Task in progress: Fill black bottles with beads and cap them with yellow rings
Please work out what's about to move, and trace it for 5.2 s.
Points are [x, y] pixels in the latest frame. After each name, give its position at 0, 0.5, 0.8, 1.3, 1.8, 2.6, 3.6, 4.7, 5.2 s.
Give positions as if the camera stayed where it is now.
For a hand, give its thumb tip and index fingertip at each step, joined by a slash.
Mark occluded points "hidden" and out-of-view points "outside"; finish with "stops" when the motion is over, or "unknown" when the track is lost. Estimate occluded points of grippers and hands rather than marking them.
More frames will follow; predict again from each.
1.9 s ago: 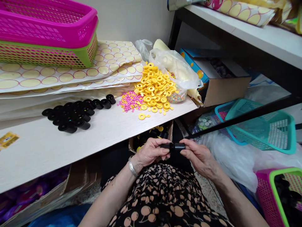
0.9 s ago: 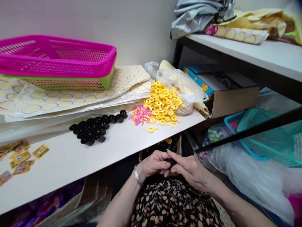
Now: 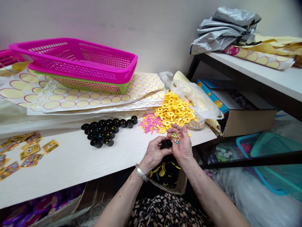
black bottle: [166, 144] [161, 139] [158, 136] [162, 138] [161, 140] [162, 143] [156, 142] [150, 145] [150, 145]
yellow ring cap: [162, 131] [162, 131] [162, 131] [162, 131] [162, 131] [162, 131] [162, 131] [151, 143] [151, 142]
handful of colorful beads: [176, 137] [171, 137] [168, 137] [164, 136] [161, 140] hidden [156, 142] hidden hidden
left hand: [175, 151]/[172, 140] [166, 145]/[166, 136] [162, 142]/[164, 132] [164, 143]/[166, 133] [163, 144]/[165, 136] [166, 148]/[167, 140] [163, 148]/[160, 139] [145, 144]/[146, 138] [148, 139]/[151, 140]
right hand: [184, 124]/[174, 127] [165, 126]/[166, 123] [161, 126]/[161, 123] [179, 125]/[164, 120] [164, 129]/[166, 121] [170, 147]/[164, 125] [189, 129]/[184, 129] [148, 146]/[148, 141] [148, 145]/[148, 142]

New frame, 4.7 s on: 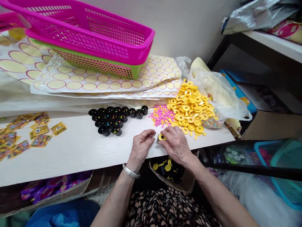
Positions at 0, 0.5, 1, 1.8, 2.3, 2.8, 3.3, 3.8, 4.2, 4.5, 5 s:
yellow ring cap: [162, 137] [162, 136] [167, 133] [167, 135] stops
left hand: [156, 138]/[157, 132] [160, 133]/[162, 134] [163, 142]/[163, 136] [161, 139]/[160, 135] [162, 139]/[161, 134] [164, 139]/[163, 136] [160, 141]/[162, 136] [161, 140]/[163, 135] [164, 140]/[162, 136] stops
right hand: [160, 141]/[160, 134] [158, 139]/[159, 136] [167, 136]/[165, 130] [165, 126]/[164, 128] [182, 139]/[181, 143] [173, 137]/[171, 139] [161, 134]/[158, 138] [161, 136]/[158, 137] [172, 134]/[168, 134] [164, 132]/[165, 136] [167, 135]/[168, 135]

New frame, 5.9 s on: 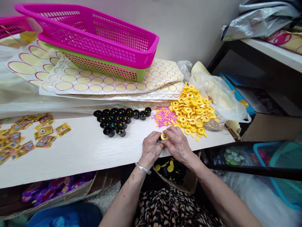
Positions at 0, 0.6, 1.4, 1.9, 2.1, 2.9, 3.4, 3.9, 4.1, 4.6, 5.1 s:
black bottle: [162, 139] [167, 138] [166, 142] [164, 141] [174, 152] [225, 204] [217, 198] [211, 193] [207, 193] [193, 186] [191, 182]
yellow ring cap: [164, 136] [169, 135] [167, 139] [166, 138] [177, 150] [229, 204] [221, 198] [215, 193] [211, 193] [196, 186] [195, 182]
left hand: [162, 143]/[165, 139] [165, 133]/[167, 134] [165, 132]/[166, 134] [172, 143]/[169, 137] [184, 158]/[178, 148] [231, 209]/[236, 199] [228, 214]/[229, 195] [221, 212]/[217, 188] [218, 214]/[217, 192] [205, 201]/[203, 187] [202, 196]/[199, 178]
right hand: [164, 140]/[162, 136] [163, 139]/[163, 134] [166, 130]/[164, 136] [167, 131]/[166, 138] [194, 146]/[181, 145] [226, 211]/[215, 180] [220, 209]/[209, 181] [223, 206]/[209, 182] [214, 205]/[203, 182] [195, 193]/[188, 177] [203, 186]/[190, 175]

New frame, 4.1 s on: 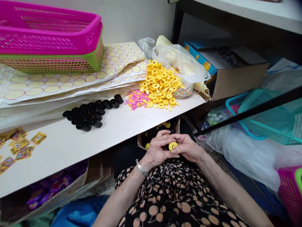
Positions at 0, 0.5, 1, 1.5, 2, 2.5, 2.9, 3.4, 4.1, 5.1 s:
black bottle: [170, 148] [163, 148] [161, 146] [165, 150] [155, 140] [148, 141] [124, 128] [159, 142] hidden hidden
yellow ring cap: [173, 146] [165, 146] [164, 144] [169, 149] [161, 138] [152, 139] [129, 126] [159, 139] hidden hidden
black bottle: [115, 103] [115, 103] [115, 103] [115, 103] [115, 103] [115, 103] [115, 103] [115, 103] [119, 111] [134, 117]
left hand: [180, 159]/[179, 145] [173, 155]/[172, 146] [171, 152]/[170, 141] [177, 160]/[175, 146] [163, 145]/[162, 133] [153, 142]/[153, 135] [133, 131]/[131, 125] [119, 113]/[117, 111] [121, 112]/[118, 107] [138, 119]/[134, 113]
right hand: [173, 153]/[166, 141] [163, 151]/[159, 142] [167, 144]/[161, 141] [168, 153]/[162, 143] [162, 144]/[156, 132] [152, 143]/[144, 131] [142, 131]/[140, 123] [158, 142]/[156, 136] [141, 108]/[141, 110] [145, 104]/[146, 105]

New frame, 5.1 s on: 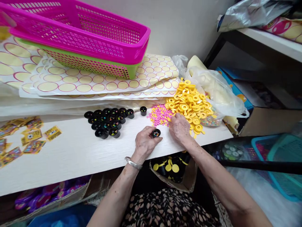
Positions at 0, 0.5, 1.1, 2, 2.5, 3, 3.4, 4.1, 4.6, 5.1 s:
yellow ring cap: hidden hidden hidden hidden hidden hidden hidden hidden [181, 124] [162, 149]
left hand: [161, 138]/[158, 130] [160, 139]/[159, 131] [159, 137]/[158, 132] [160, 137]/[158, 131] [159, 137]/[160, 134] [158, 137]/[159, 136] [158, 137]/[160, 133] [164, 140]/[159, 134] [163, 143]/[155, 128] [162, 146]/[159, 149]
right hand: [172, 122]/[171, 123] [163, 123]/[161, 124] [159, 122]/[158, 125] [169, 137]/[168, 139] [158, 133]/[158, 136] [161, 133]/[157, 135] [158, 133]/[156, 136] [174, 128]/[175, 127] [183, 125]/[181, 129] [161, 153]/[158, 145]

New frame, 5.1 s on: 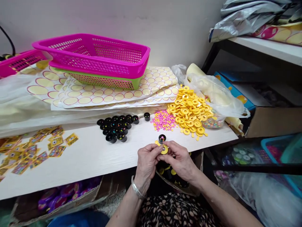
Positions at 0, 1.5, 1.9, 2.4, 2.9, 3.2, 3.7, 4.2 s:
black bottle: [162, 139] [163, 141] [174, 158] [201, 193] [197, 193] [190, 191] hidden hidden
yellow ring cap: [164, 149] [164, 138] [176, 155] [205, 192] [201, 192] [195, 190] [186, 162] hidden
black bottle: [147, 116] [147, 116] [147, 116] [147, 116] [147, 116] [147, 116] [148, 116] [150, 125]
left hand: [164, 146]/[162, 150] [164, 132]/[162, 136] [182, 164]/[178, 151] [214, 207]/[213, 196] [205, 201]/[210, 199] [199, 198]/[199, 193] [156, 127]/[156, 120] [154, 126]/[155, 120]
right hand: [163, 153]/[161, 146] [164, 130]/[162, 135] [181, 143]/[177, 148] [213, 207]/[196, 185] [202, 206]/[189, 184] [195, 203]/[185, 184] [183, 165]/[182, 154] [186, 163]/[184, 159]

